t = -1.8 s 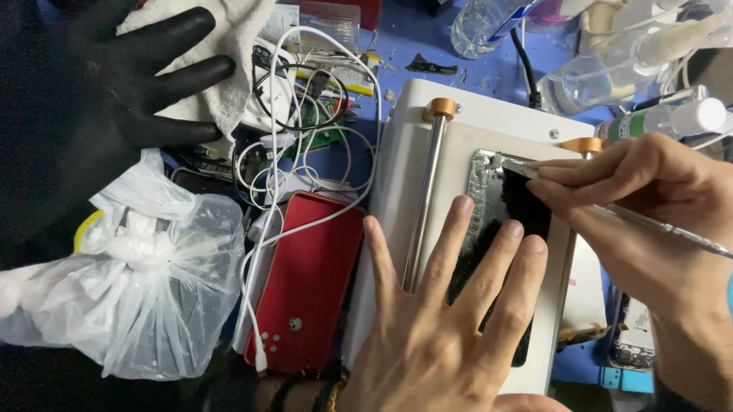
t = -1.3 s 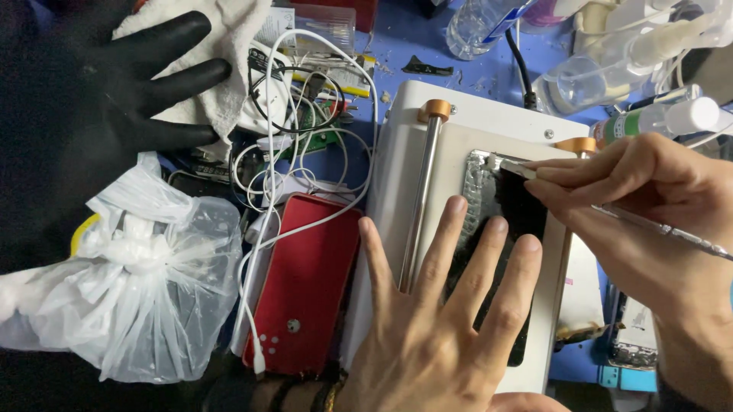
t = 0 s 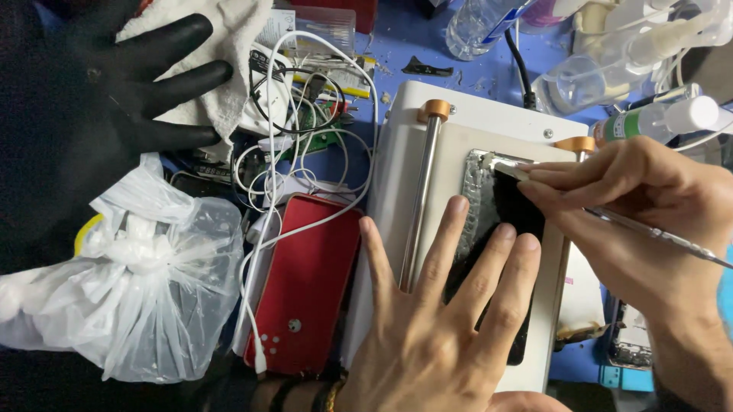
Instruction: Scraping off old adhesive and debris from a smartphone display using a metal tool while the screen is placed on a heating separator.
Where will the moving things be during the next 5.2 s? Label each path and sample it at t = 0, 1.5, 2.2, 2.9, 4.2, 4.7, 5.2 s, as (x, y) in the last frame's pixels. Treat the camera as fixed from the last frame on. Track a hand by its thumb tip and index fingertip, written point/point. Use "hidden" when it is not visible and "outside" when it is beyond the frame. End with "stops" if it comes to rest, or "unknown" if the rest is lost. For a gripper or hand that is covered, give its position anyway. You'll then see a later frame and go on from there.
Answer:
metal scraping tool: (613, 217) (598, 224) (601, 227) (603, 231) (608, 232) (603, 227) (595, 225)
left hand: outside/(527, 246) (562, 400)/(530, 247) (565, 404)/(533, 248) (562, 399)/(532, 248) (566, 401)/(534, 249) stops
right hand: (542, 190)/(580, 204) (526, 191)/(568, 207) (533, 201)/(577, 212) (534, 204)/(571, 214) (534, 204)/(576, 212) (530, 200)/(573, 208) (524, 190)/(562, 206)

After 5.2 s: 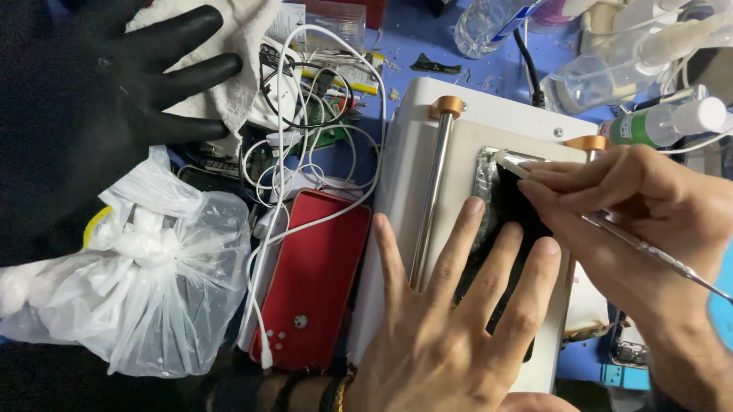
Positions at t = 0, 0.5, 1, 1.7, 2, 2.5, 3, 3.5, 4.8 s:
metal scraping tool: (610, 227) (608, 219) (608, 221) (620, 228) (620, 225) (619, 218) stops

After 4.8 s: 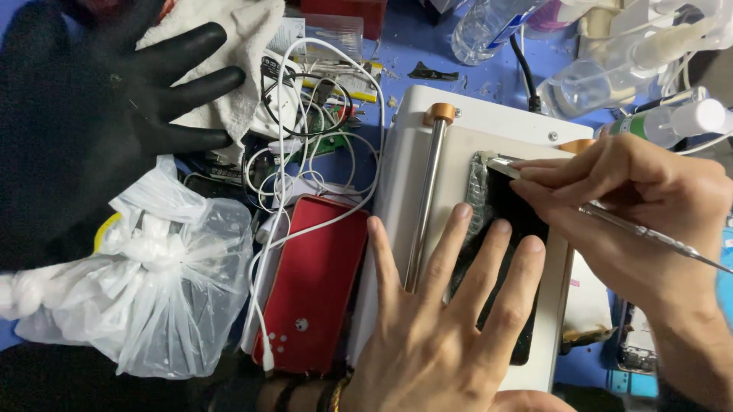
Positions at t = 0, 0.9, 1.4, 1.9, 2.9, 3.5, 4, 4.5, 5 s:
right hand: (533, 189)/(577, 204) (540, 193)/(577, 204) (543, 194)/(576, 202) (543, 191)/(581, 201) (533, 189)/(569, 196) (550, 189)/(586, 200) (538, 194)/(579, 204) (524, 186)/(566, 201) (532, 189)/(574, 201)

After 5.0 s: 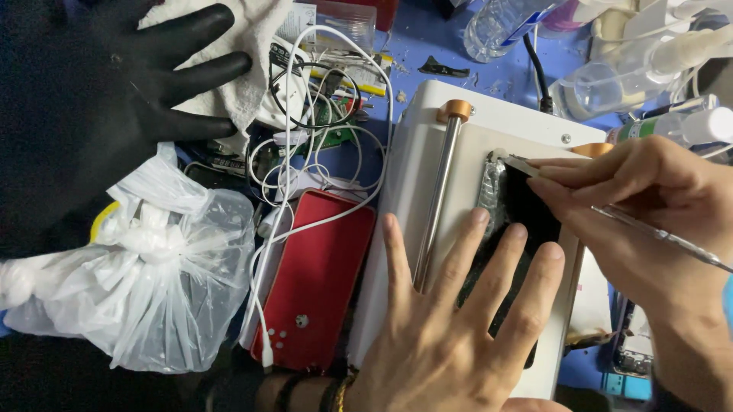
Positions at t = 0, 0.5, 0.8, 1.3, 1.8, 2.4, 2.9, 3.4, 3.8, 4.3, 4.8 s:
metal scraping tool: (622, 216) (625, 220) (613, 213) (603, 216) (602, 216) (607, 213) (599, 216) (600, 220) (600, 223) (592, 218) (594, 225)
right hand: (548, 191)/(592, 204) (555, 192)/(596, 205) (542, 191)/(581, 200) (534, 187)/(573, 201) (530, 184)/(570, 200) (537, 194)/(581, 205) (528, 186)/(569, 198) (525, 186)/(568, 204) (525, 191)/(567, 207) (522, 185)/(569, 205) (519, 188)/(557, 205)

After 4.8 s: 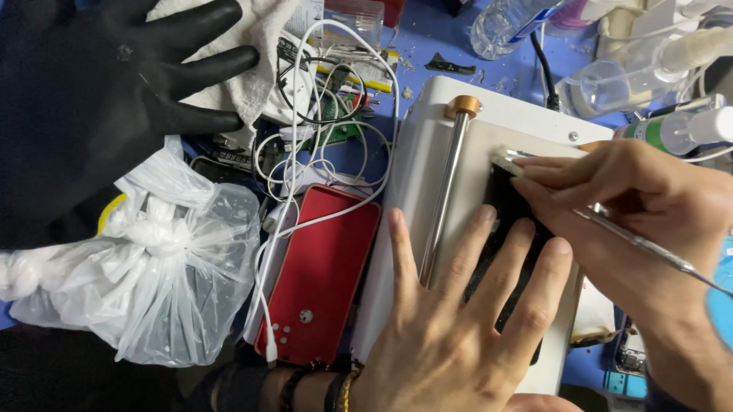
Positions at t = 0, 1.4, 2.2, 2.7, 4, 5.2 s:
metal scraping tool: (608, 224) (609, 222) (607, 230) (616, 236) (592, 146) hidden
left hand: (581, 404)/(555, 247) outside/(558, 244) outside/(560, 244) (589, 411)/(559, 243) outside/(548, 244) (604, 360)/(564, 262)
right hand: (531, 185)/(571, 203) (539, 183)/(571, 196) (534, 188)/(566, 198) (543, 208)/(580, 210) (514, 149)/(524, 117) outside

